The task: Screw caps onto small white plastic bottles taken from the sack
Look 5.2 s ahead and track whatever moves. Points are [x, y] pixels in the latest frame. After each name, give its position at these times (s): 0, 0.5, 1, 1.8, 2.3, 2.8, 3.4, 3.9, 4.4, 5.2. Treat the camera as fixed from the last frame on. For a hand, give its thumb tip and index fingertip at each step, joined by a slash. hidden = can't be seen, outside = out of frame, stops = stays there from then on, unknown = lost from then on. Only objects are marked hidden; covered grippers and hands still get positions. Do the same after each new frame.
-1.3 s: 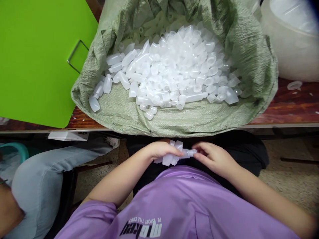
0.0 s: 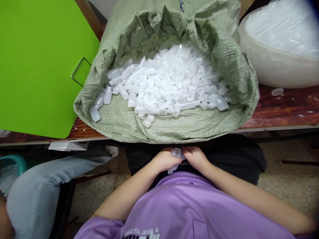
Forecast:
bunch of small white plastic bottles: [175, 158] [175, 148] [173, 160] [173, 161] [172, 161] [171, 159] [172, 161] [172, 159] [172, 158] [175, 155]
small clear plastic cap: hidden hidden [201, 126] [189, 158] [187, 157] [186, 158] [187, 162] [190, 158] [190, 155] [196, 157]
left hand: [181, 160]/[179, 161] [182, 150]/[180, 149] [180, 149]/[180, 150] [181, 150]/[182, 152] [179, 150]/[182, 155] [182, 152]/[183, 157] [182, 155]/[181, 159] [180, 153]/[182, 154] [180, 149]/[180, 154] [180, 154]/[179, 151]
right hand: [182, 146]/[183, 158] [200, 140]/[199, 143] [198, 131]/[193, 121] [198, 166]/[188, 166] [195, 166]/[187, 165] [195, 168]/[187, 169] [198, 174]/[191, 175] [197, 165]/[187, 166] [189, 156]/[189, 154] [196, 161]/[196, 154]

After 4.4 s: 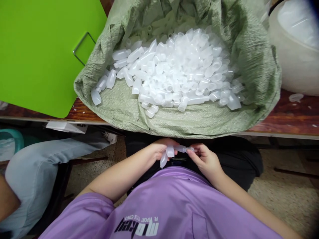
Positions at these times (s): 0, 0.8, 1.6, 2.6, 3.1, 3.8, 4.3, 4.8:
bunch of small white plastic bottles: [170, 152] [174, 149] [177, 159] [172, 153] [169, 155] [169, 154] [175, 145] [174, 149]
small clear plastic cap: [190, 151] [196, 154] [192, 160] [193, 151] [188, 153] [188, 151] [189, 148] [190, 153]
left hand: [180, 144]/[179, 149] [180, 149]/[179, 145] [182, 161]/[183, 156] [180, 145]/[179, 144] [177, 147]/[181, 148] [177, 145]/[179, 147] [180, 147]/[179, 144] [182, 148]/[180, 145]
right hand: [189, 151]/[189, 150] [195, 158]/[196, 151] [189, 160]/[186, 161] [189, 155]/[189, 147] [191, 158]/[185, 153] [185, 154]/[185, 148] [191, 147]/[185, 151] [192, 148]/[185, 154]

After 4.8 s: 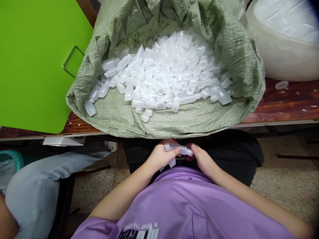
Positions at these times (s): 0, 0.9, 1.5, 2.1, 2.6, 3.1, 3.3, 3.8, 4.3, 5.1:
bunch of small white plastic bottles: [172, 150] [172, 150] [178, 164] [175, 152] [182, 161] [176, 169] [183, 157] [181, 155] [184, 158] [172, 155]
small clear plastic cap: [189, 152] [182, 146] hidden hidden hidden hidden hidden hidden hidden hidden
small clear plastic cap: hidden hidden [177, 102] [196, 118] [191, 159] [188, 164] [190, 155] [187, 153] [188, 157] hidden
left hand: [181, 148]/[178, 146] [179, 146]/[178, 147] [192, 179]/[180, 173] [188, 160]/[178, 160] [197, 177]/[183, 169] [195, 181]/[179, 177] [197, 172]/[178, 166] [190, 161]/[178, 160] [188, 162]/[181, 164] [180, 144]/[175, 131]
right hand: [190, 148]/[184, 154] [183, 141]/[181, 146] [171, 105]/[177, 99] [193, 121]/[191, 112] [191, 166]/[184, 160] [186, 164]/[190, 168] [188, 160]/[182, 148] [188, 151]/[185, 150] [187, 151]/[190, 161] [184, 147]/[184, 149]

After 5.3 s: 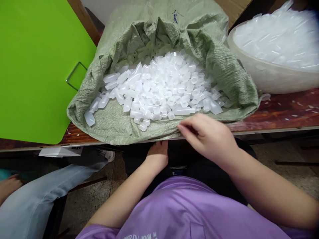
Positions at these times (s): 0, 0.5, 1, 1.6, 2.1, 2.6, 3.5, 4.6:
bunch of small white plastic bottles: [168, 163] [162, 162] [173, 169] [179, 171] [176, 166] [177, 168] hidden hidden
small clear plastic cap: hidden [178, 120] [182, 165] [187, 168] [185, 165] [185, 167] hidden hidden
left hand: [164, 153]/[166, 140] [159, 165]/[161, 157] [184, 181]/[185, 170] [183, 183]/[181, 185] [182, 178]/[178, 175] [184, 180]/[178, 176] [176, 163]/[173, 145] [109, 103]/[102, 98]
right hand: [182, 128]/[182, 128] [175, 122]/[175, 115] [183, 174]/[174, 163] [186, 167]/[189, 172] [187, 173]/[183, 162] [184, 171]/[183, 167] [190, 153]/[188, 151] [165, 124]/[165, 117]

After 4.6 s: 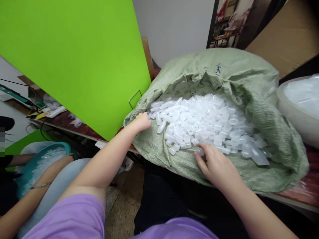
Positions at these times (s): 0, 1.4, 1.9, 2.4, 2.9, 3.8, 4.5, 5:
bunch of small white plastic bottles: hidden [158, 107] [154, 105] [156, 105] [177, 171] [206, 213] [206, 208] [204, 213]
small clear plastic cap: [199, 151] [202, 160] [202, 158] [204, 160] [216, 168] [222, 210] [217, 202] [217, 213]
left hand: [151, 120]/[147, 115] [158, 114]/[156, 105] [155, 113]/[153, 104] [157, 113]/[154, 104] [183, 187]/[179, 159] [196, 228]/[207, 216] [198, 219]/[210, 212] [193, 224]/[205, 214]
right hand: [196, 153]/[197, 146] [200, 162]/[197, 157] [200, 160]/[198, 157] [202, 161]/[200, 157] [215, 173]/[213, 161] [218, 218]/[213, 206] [223, 204]/[218, 205] [219, 216]/[215, 209]

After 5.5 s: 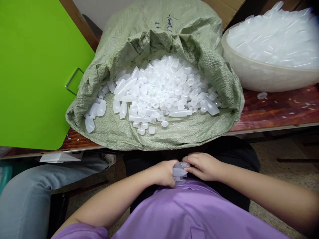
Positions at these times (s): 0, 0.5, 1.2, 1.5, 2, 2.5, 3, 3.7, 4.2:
bunch of small white plastic bottles: [179, 172] [179, 166] [178, 172] [181, 173] [181, 168] [180, 168] [176, 162] [173, 167] [180, 173]
small clear plastic cap: hidden hidden hidden hidden hidden hidden hidden [204, 114] [185, 174]
left hand: [175, 188]/[181, 173] [179, 181]/[183, 150] [182, 191]/[185, 167] [181, 194]/[188, 171] [180, 181]/[188, 164] [178, 179]/[186, 165] [175, 169]/[181, 157] [179, 183]/[180, 161] [188, 194]/[190, 172]
right hand: [185, 169]/[181, 163] [207, 125]/[205, 122] [197, 171]/[188, 165] [199, 173]/[187, 166] [196, 160]/[195, 167] [188, 161]/[187, 165] [186, 158]/[186, 157] [202, 120]/[199, 114] [188, 179]/[179, 175]

